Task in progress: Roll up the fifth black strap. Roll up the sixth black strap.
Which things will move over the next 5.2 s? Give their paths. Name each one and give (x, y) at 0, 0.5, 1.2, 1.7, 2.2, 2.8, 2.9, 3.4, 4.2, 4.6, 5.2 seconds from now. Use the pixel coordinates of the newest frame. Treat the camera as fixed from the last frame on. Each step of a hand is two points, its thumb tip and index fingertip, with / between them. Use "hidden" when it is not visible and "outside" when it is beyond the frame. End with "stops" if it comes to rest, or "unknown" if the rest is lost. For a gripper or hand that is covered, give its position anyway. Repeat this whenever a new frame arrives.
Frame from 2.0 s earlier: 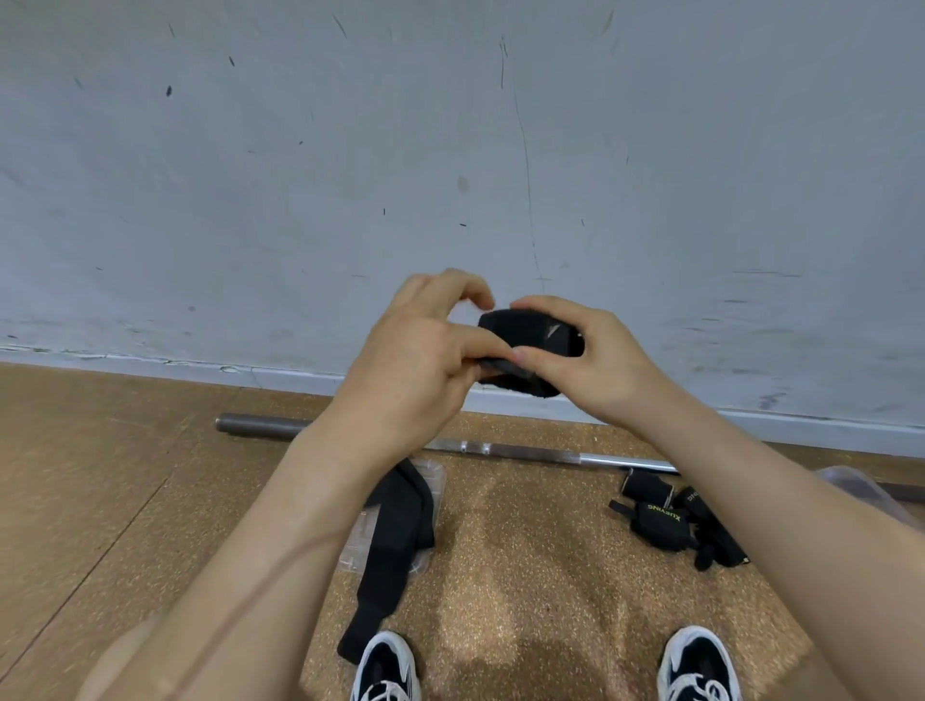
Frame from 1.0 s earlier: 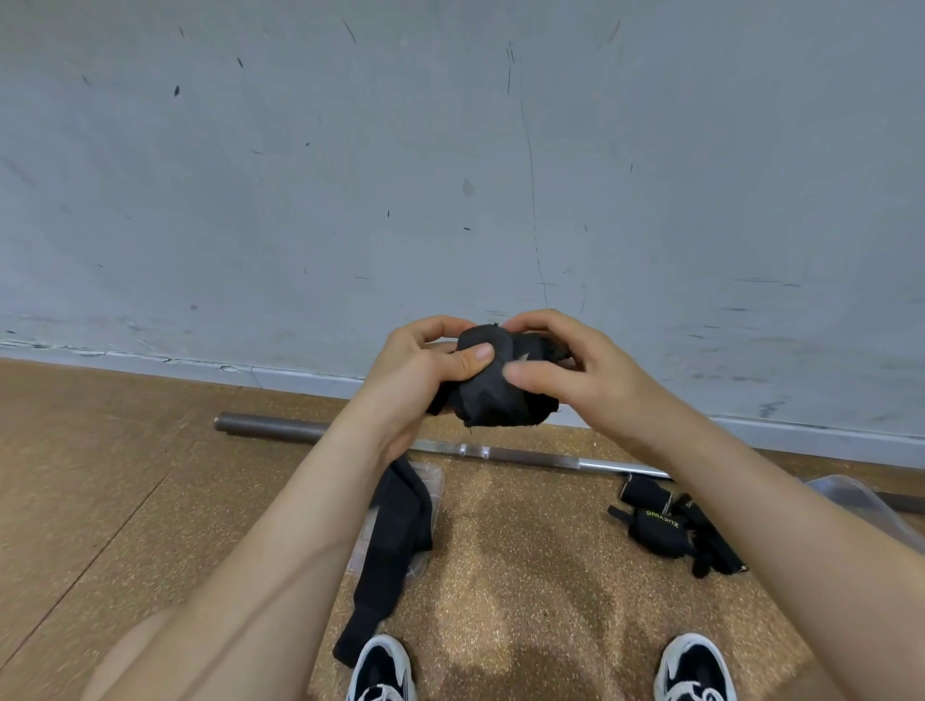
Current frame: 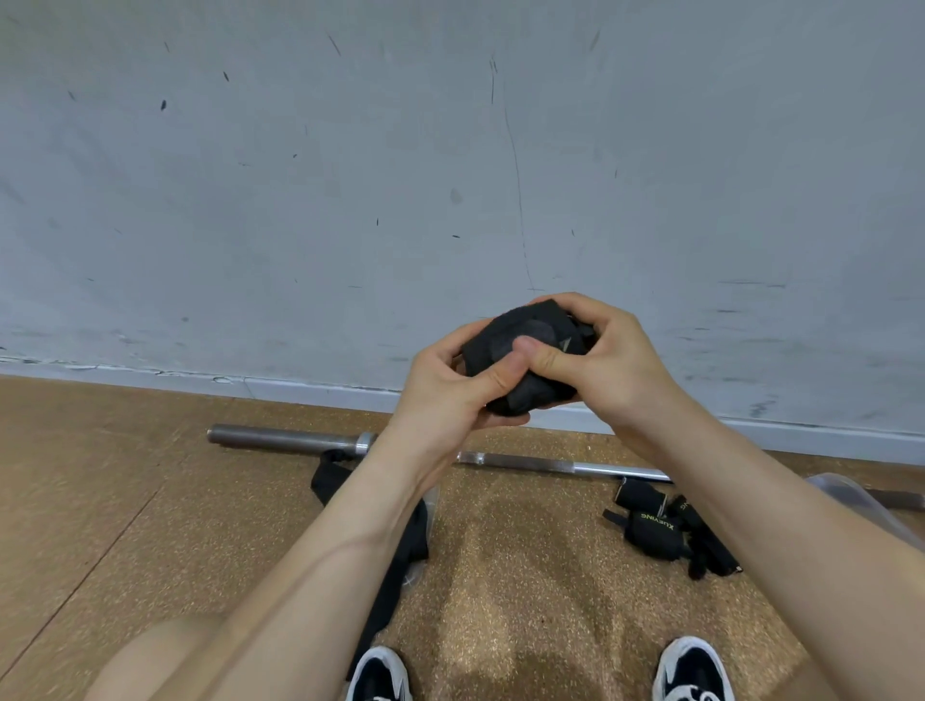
rolled black strap with white logo: (528, 357) (562, 364) (668, 578) (587, 541) (608, 496) stops
black wrist strap with yellow logo: (402, 546) (402, 546) (402, 546) (402, 546) (402, 546) (415, 473) (403, 474) (458, 483) (484, 422) (521, 401) (446, 378)
left hand: (524, 352)/(520, 322) (555, 334)/(577, 338) (686, 549)/(682, 560) (607, 523)/(575, 533) (605, 529)/(616, 502) (424, 548)/(390, 510) (416, 546)/(377, 507) (499, 514)/(498, 526) (494, 395)/(501, 345) (475, 427)/(482, 393) (357, 297)/(355, 284)
right hand: (514, 343)/(517, 315) (571, 364)/(566, 317) (682, 539)/(673, 525) (648, 562)/(641, 510) (644, 538)/(648, 500) (485, 556)/(485, 540) (468, 566)/(466, 549) (467, 492)/(469, 491) (545, 366)/(516, 357) (543, 354)/(537, 348) (502, 375)/(526, 378)

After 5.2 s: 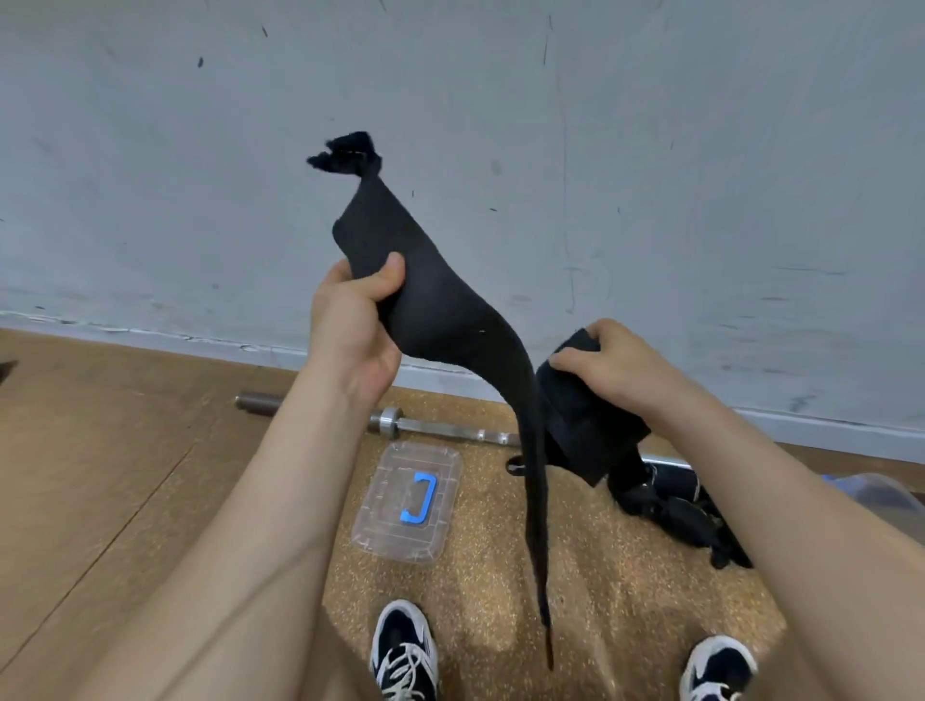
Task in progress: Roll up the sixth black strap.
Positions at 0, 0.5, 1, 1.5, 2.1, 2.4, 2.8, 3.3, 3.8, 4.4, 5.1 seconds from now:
black wrist strap with yellow logo: (499, 354) (534, 426) (594, 389) (532, 459) (490, 411) (519, 394) (512, 385) (529, 414) (500, 396) (475, 393) (547, 444)
left hand: (405, 266)/(401, 253) (490, 294)/(441, 260) (436, 442)/(461, 428) (345, 315)/(346, 332) (461, 377)/(466, 380) (481, 411)/(477, 436) (506, 382)/(514, 382) (537, 351)/(569, 366) (484, 383)/(496, 413) (457, 352)/(476, 366) (553, 390)/(552, 330)
right hand: (548, 354)/(572, 359) (536, 343)/(533, 368) (653, 302)/(645, 310) (558, 395)/(538, 387) (568, 306)/(543, 264) (565, 287)/(528, 270) (521, 371)/(530, 249) (553, 337)/(534, 332) (590, 298)/(573, 288) (595, 293)/(632, 263) (563, 300)/(537, 326)

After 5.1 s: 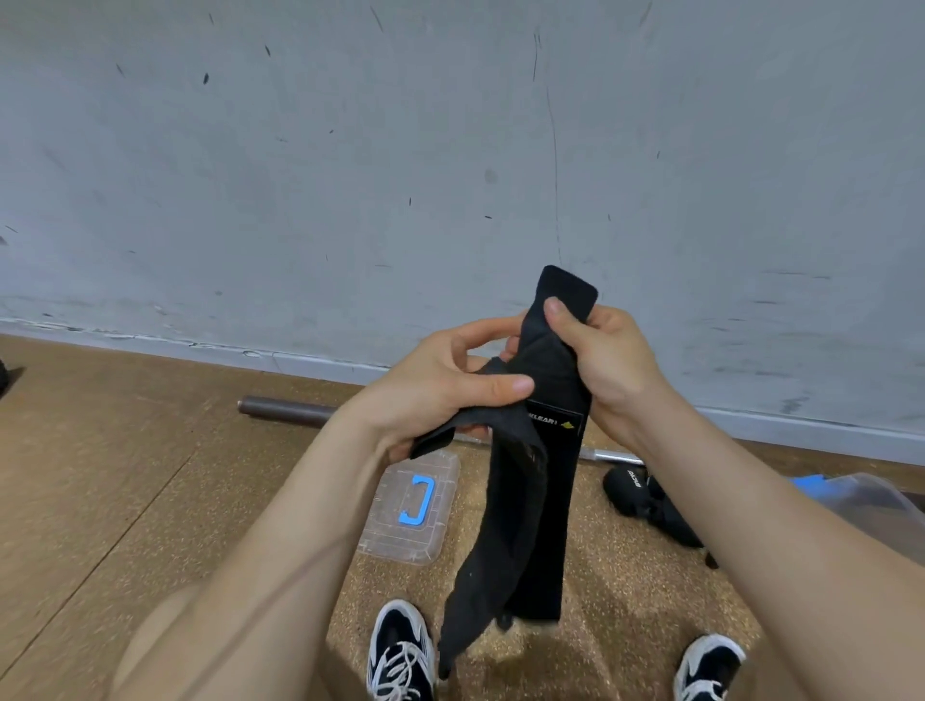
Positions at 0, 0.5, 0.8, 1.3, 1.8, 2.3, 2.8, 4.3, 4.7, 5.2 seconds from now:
black wrist strap with yellow logo: (535, 441) (549, 400) (551, 431) (558, 441) (472, 352) (553, 420) (540, 359) (553, 392) (555, 426) (561, 390)
left hand: (535, 387)/(536, 330) (464, 343)/(501, 304) (480, 279)/(484, 329) (525, 390)/(545, 355) (442, 285)/(432, 228) (526, 320)/(524, 266) (532, 321)/(530, 250) (519, 291)/(526, 308) (556, 287)/(531, 303) (566, 304)/(546, 302)
right hand: (547, 302)/(523, 327) (531, 325)/(524, 348) (529, 348)/(518, 377) (562, 313)/(541, 333) (553, 378)/(565, 412) (558, 324)/(555, 312) (562, 321)/(561, 309) (546, 318)/(544, 316) (578, 300)/(583, 322) (580, 298)/(584, 342)

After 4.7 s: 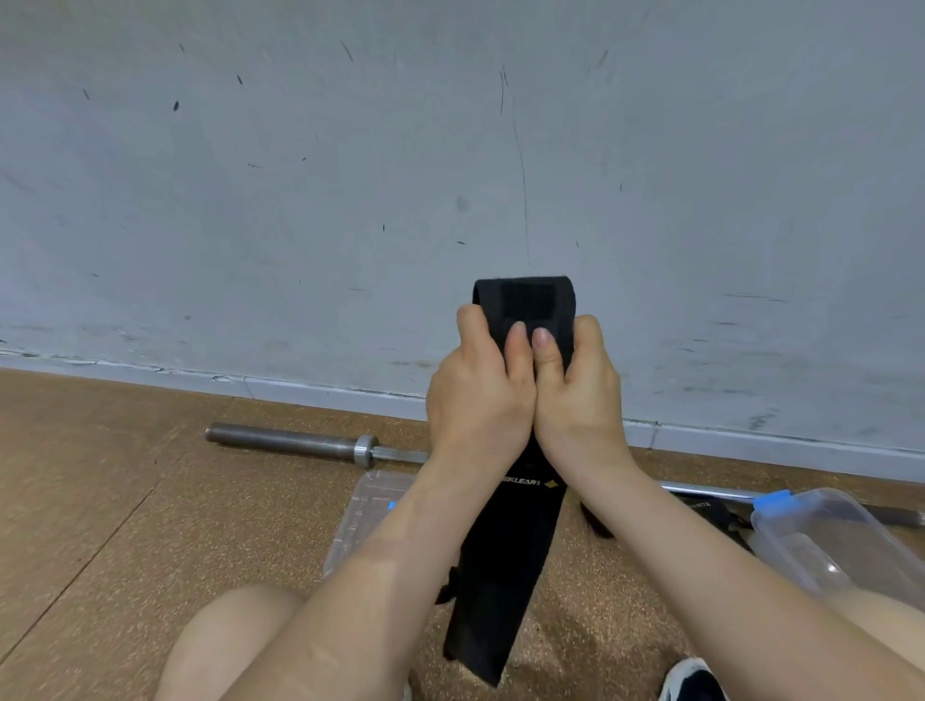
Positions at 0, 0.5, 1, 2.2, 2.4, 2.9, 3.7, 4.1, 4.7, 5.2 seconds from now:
black wrist strap with yellow logo: (523, 455) (529, 418) (521, 453) (518, 427) (523, 422) (527, 442) (510, 414) (510, 429) (502, 431) (502, 427)
left hand: (521, 317)/(497, 332) (533, 332)/(513, 330) (520, 363)/(520, 354) (484, 333)/(493, 326) (523, 357)/(513, 331) (497, 357)/(512, 354) (494, 366)/(502, 351) (480, 364)/(487, 346) (488, 363)/(490, 332) (502, 372)/(509, 323)
right hand: (543, 328)/(549, 350) (546, 326)/(551, 369) (518, 429)/(505, 372) (524, 349)/(518, 361) (539, 345)/(531, 344) (506, 383)/(509, 370) (579, 366)/(536, 321) (592, 378)/(582, 349) (552, 346)/(581, 360) (532, 370)/(510, 367)

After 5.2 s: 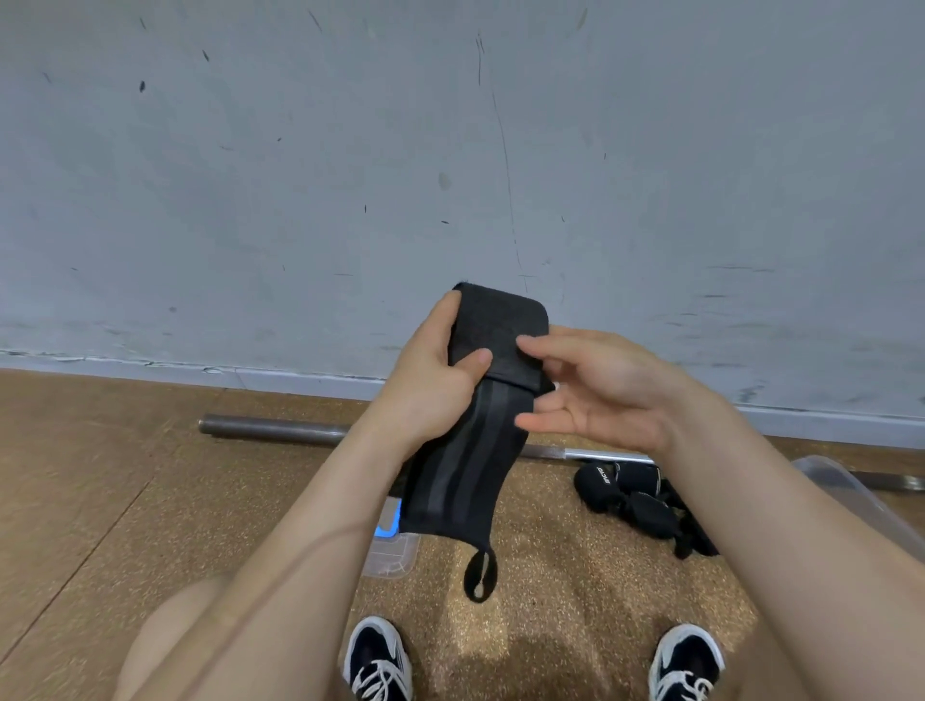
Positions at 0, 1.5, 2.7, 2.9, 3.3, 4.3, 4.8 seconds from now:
black wrist strap with yellow logo: (484, 405) (514, 377) (503, 345) (500, 339) (508, 357) (502, 360) (506, 367)
left hand: (483, 349)/(489, 300) (480, 410)/(484, 397) (458, 364)/(463, 363) (460, 364)/(456, 347) (484, 364)/(494, 360) (485, 369)/(457, 354) (484, 353)/(475, 352)
right hand: (512, 345)/(490, 344) (483, 343)/(496, 318) (498, 381)/(534, 286) (493, 387)/(530, 285) (499, 395)/(515, 306) (498, 386)/(528, 314) (488, 401)/(515, 316)

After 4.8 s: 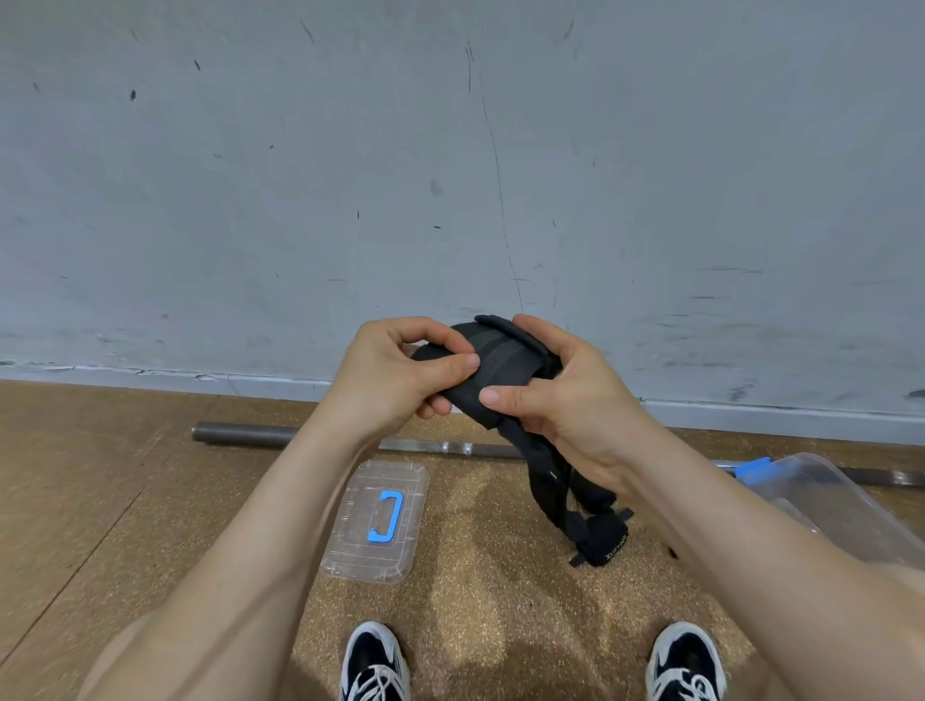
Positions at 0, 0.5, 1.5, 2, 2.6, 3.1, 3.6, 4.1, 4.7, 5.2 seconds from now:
black wrist strap with yellow logo: (499, 370) (499, 372) (501, 372) (509, 384) (506, 394) (521, 388) (521, 378) (526, 372) (544, 397) (533, 365)
left hand: (477, 356)/(468, 356) (473, 362)/(472, 363) (502, 355)/(487, 350) (496, 356)/(471, 367) (499, 366)/(483, 371) (510, 351)/(500, 367) (514, 362)/(501, 345) (506, 330)/(490, 356) (517, 354)/(519, 388) (530, 378)/(518, 323)
right hand: (482, 404)/(508, 320) (493, 387)/(496, 330) (504, 363)/(504, 324) (517, 344)/(495, 342) (512, 377)/(486, 361) (520, 368)/(509, 343) (516, 351)/(508, 336) (497, 361)/(498, 354) (517, 351)/(523, 370) (536, 306)/(527, 340)

